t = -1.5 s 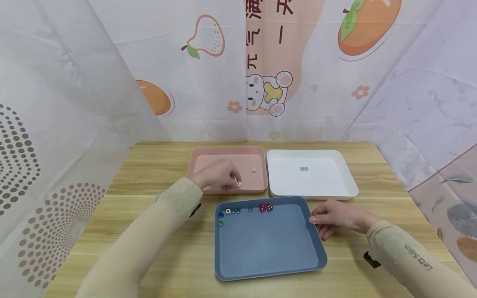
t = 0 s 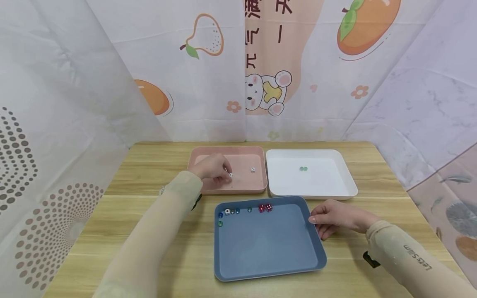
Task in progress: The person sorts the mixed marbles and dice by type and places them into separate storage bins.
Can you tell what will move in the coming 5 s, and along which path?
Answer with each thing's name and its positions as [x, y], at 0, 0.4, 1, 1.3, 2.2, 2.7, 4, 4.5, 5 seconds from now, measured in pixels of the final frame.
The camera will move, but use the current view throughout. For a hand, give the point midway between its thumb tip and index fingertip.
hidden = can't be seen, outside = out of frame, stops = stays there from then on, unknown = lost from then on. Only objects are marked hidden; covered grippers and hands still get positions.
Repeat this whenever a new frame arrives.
left hand: [228, 180] [227, 180] [224, 181] [223, 181] [223, 181] [223, 180] [233, 197] [234, 203] [230, 210]

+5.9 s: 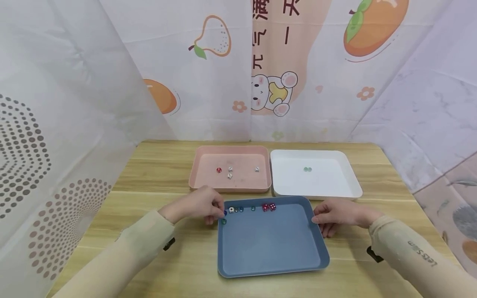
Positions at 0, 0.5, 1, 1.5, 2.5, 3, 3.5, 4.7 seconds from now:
green glass marble: [253, 209] [253, 209] [253, 209] [253, 209] [253, 209] [253, 209] [255, 207] [260, 200]
right hand: [315, 227] [314, 211] [304, 202] [287, 204] [259, 210] [254, 213] [253, 213] [260, 205]

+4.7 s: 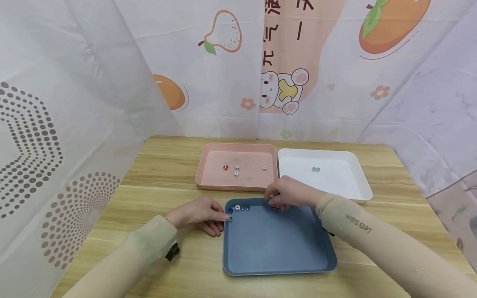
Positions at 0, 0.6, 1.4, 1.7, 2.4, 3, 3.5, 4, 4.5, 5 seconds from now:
green glass marble: [268, 199] [294, 180] [319, 169] stops
right hand: [267, 204] [294, 183] [319, 173] [323, 172] [323, 172] [323, 173] [323, 173] [323, 173] [325, 169] [311, 166]

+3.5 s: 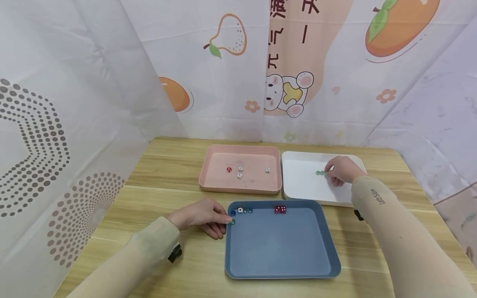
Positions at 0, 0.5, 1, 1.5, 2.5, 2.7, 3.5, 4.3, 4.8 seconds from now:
right hand: [328, 176] [328, 176] [329, 173] [315, 169] [267, 197] [261, 203] [241, 217] [234, 226] [230, 227]

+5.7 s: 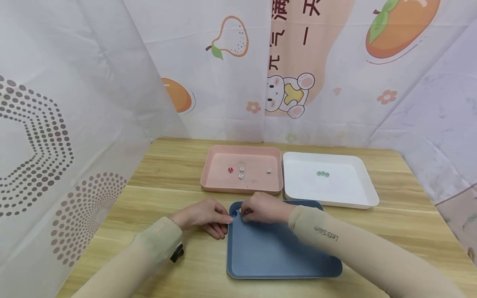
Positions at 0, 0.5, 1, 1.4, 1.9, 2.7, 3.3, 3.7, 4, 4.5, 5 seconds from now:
green glass marble: [242, 217] [264, 205] [280, 196] [292, 188] [314, 176] [337, 174] [336, 173] [332, 173] stops
right hand: [241, 221] [262, 210] [279, 200] [292, 191] [315, 180] [339, 177] [337, 177] [334, 178] stops

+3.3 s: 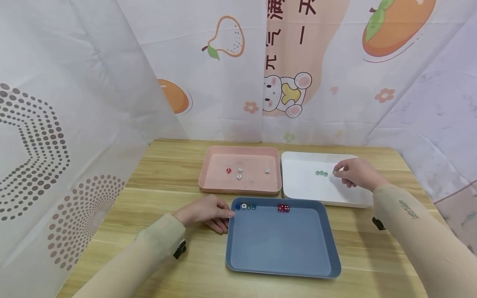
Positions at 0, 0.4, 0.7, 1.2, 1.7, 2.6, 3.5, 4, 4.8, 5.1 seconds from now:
green glass marble: [334, 173] [329, 173] [327, 173] [327, 174] [327, 174] [327, 174] [321, 171] stops
right hand: [335, 176] [332, 177] [331, 178] [331, 179] [331, 180] [330, 178] [335, 172] [330, 169] [301, 172] [284, 179]

